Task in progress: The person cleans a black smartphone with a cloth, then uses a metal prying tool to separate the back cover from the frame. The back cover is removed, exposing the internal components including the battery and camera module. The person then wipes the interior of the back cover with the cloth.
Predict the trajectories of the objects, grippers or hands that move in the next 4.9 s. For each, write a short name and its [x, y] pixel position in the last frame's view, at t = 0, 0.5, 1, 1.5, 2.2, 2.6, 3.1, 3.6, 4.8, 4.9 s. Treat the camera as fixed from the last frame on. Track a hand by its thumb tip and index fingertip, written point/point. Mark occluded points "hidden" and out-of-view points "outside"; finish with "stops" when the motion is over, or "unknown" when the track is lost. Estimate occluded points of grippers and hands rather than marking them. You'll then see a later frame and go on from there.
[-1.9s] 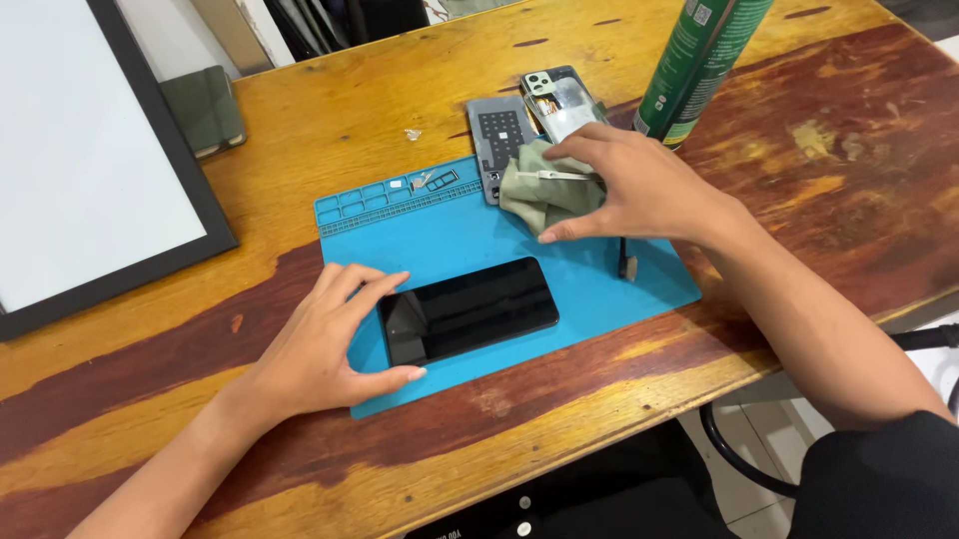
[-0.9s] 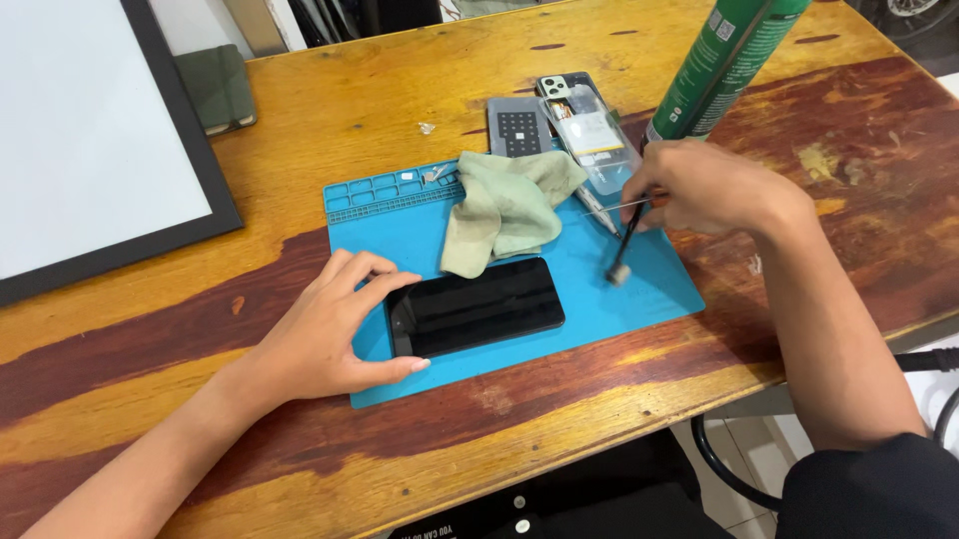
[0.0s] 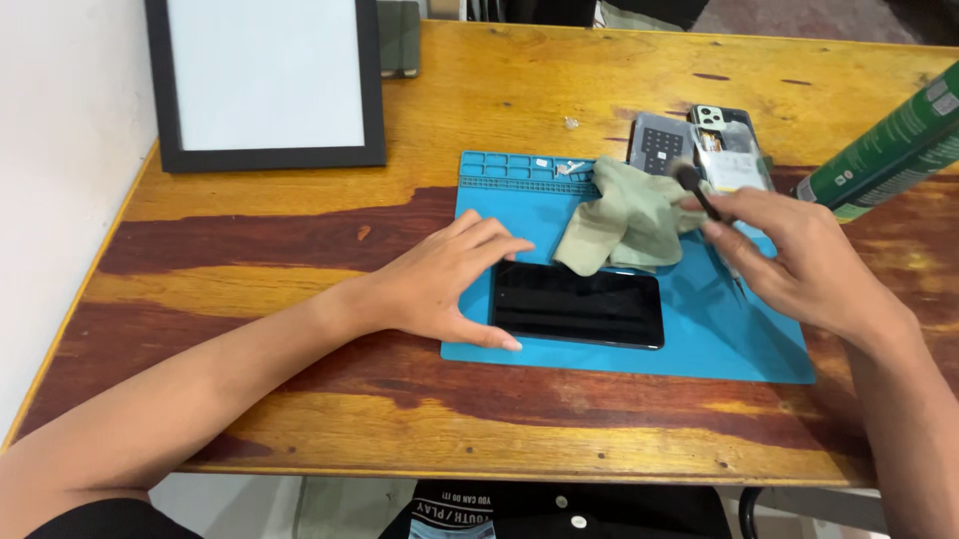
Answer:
black smartphone: [577, 304] [572, 296] [520, 293] [465, 291] [431, 256] [401, 242] [424, 249] [415, 252] stops
small black brush: [709, 207] [609, 329] [701, 259] [699, 271] [758, 172] [740, 141] [767, 100] [626, 242] [596, 275] [600, 233]
smartphone with exposed battery: [728, 151] [728, 151] [728, 151] [728, 151] [728, 151] [729, 143] [741, 130] [572, 198] [531, 255] [534, 257]
translucent back cover: [737, 169] [737, 169] [737, 169] [737, 169] [737, 169] [745, 159] [753, 150] [592, 224] [669, 167] [669, 167]
left hand: [510, 353]/[530, 247] [516, 340]/[516, 257] [449, 342]/[440, 257] [433, 372]/[364, 322] [453, 324]/[360, 336] [439, 294]/[355, 321] [455, 313]/[354, 325] [518, 244]/[551, 212] [532, 281]/[538, 245] [531, 282]/[537, 244]
right hand: [708, 235]/[693, 204] [638, 337]/[588, 312] [701, 276]/[674, 245] [693, 289]/[674, 259] [752, 199]/[747, 199] [693, 179]/[768, 188] [713, 143]/[782, 148] [581, 265]/[607, 177] [604, 241]/[601, 240] [595, 259]/[589, 250]

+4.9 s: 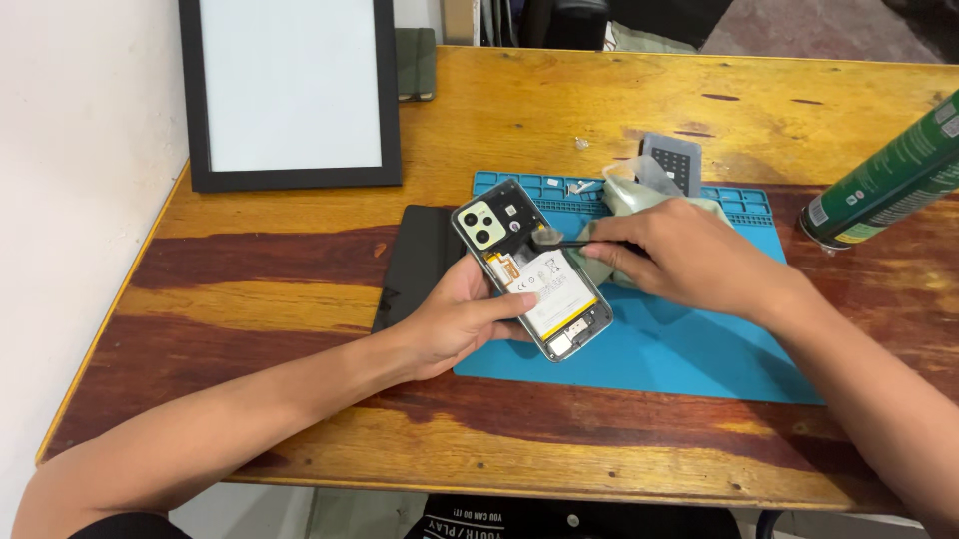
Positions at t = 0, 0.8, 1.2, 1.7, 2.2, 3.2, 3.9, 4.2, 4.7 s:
small black brush: [592, 244] [584, 252] [606, 266] [739, 201] [640, 201] [757, 152] [582, 283] [587, 296] [695, 203]
smartphone with exposed battery: [532, 269] [534, 271] [533, 271] [530, 269] [529, 263] [527, 249] [525, 253] stops
left hand: [530, 294]/[535, 257] [529, 301]/[537, 260] [528, 293]/[533, 260] [524, 295]/[535, 257] [523, 292]/[534, 255] [514, 284]/[523, 249] [518, 294]/[532, 256] [524, 303]/[536, 255] [508, 298]/[526, 263]
right hand: [590, 271]/[586, 263] [631, 277]/[575, 251] [628, 279]/[605, 260] [694, 174]/[751, 225] [644, 214]/[673, 213] [772, 166]/[798, 204] [615, 300]/[612, 285] [620, 311]/[616, 297] [700, 218]/[712, 209]

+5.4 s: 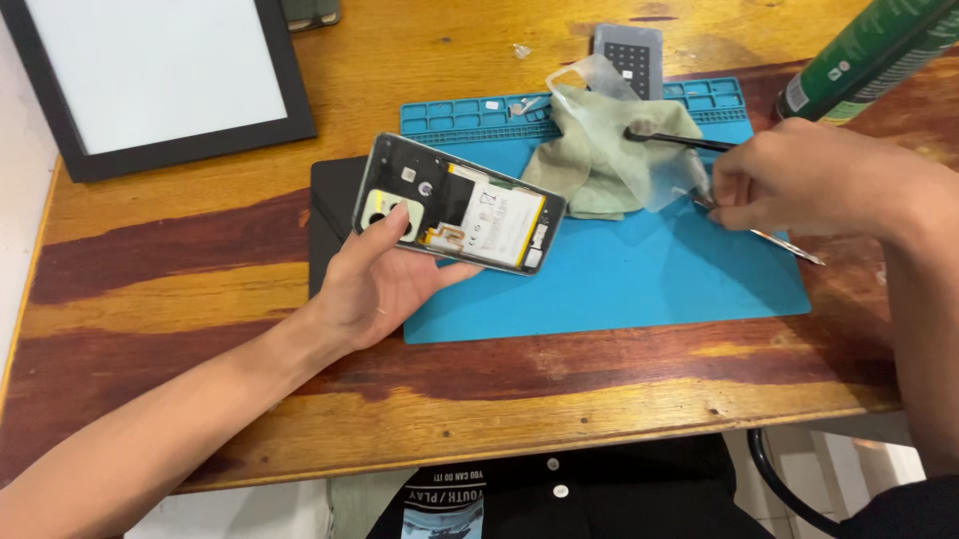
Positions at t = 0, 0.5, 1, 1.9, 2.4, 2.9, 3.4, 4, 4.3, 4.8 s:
small black brush: [701, 142] [687, 162] stops
smartphone with exposed battery: [458, 205] [458, 217] [489, 247] [502, 256] stops
metal prying tool: [764, 235] [634, 263] [579, 254] [586, 256] [583, 256] [582, 256] [581, 256] [584, 253] [590, 257] [582, 262]
left hand: [405, 207]/[465, 181] [410, 229]/[430, 155] [483, 313]/[441, 195] [477, 310]/[501, 253] stops
right hand: [732, 220]/[735, 201] [646, 266]/[624, 261] [597, 269]/[554, 251] [595, 281]/[528, 249] [604, 283]/[527, 251] [598, 281]/[521, 249] [596, 286]/[523, 252] [605, 281]/[527, 246] [608, 289]/[535, 254] [603, 290]/[527, 253]

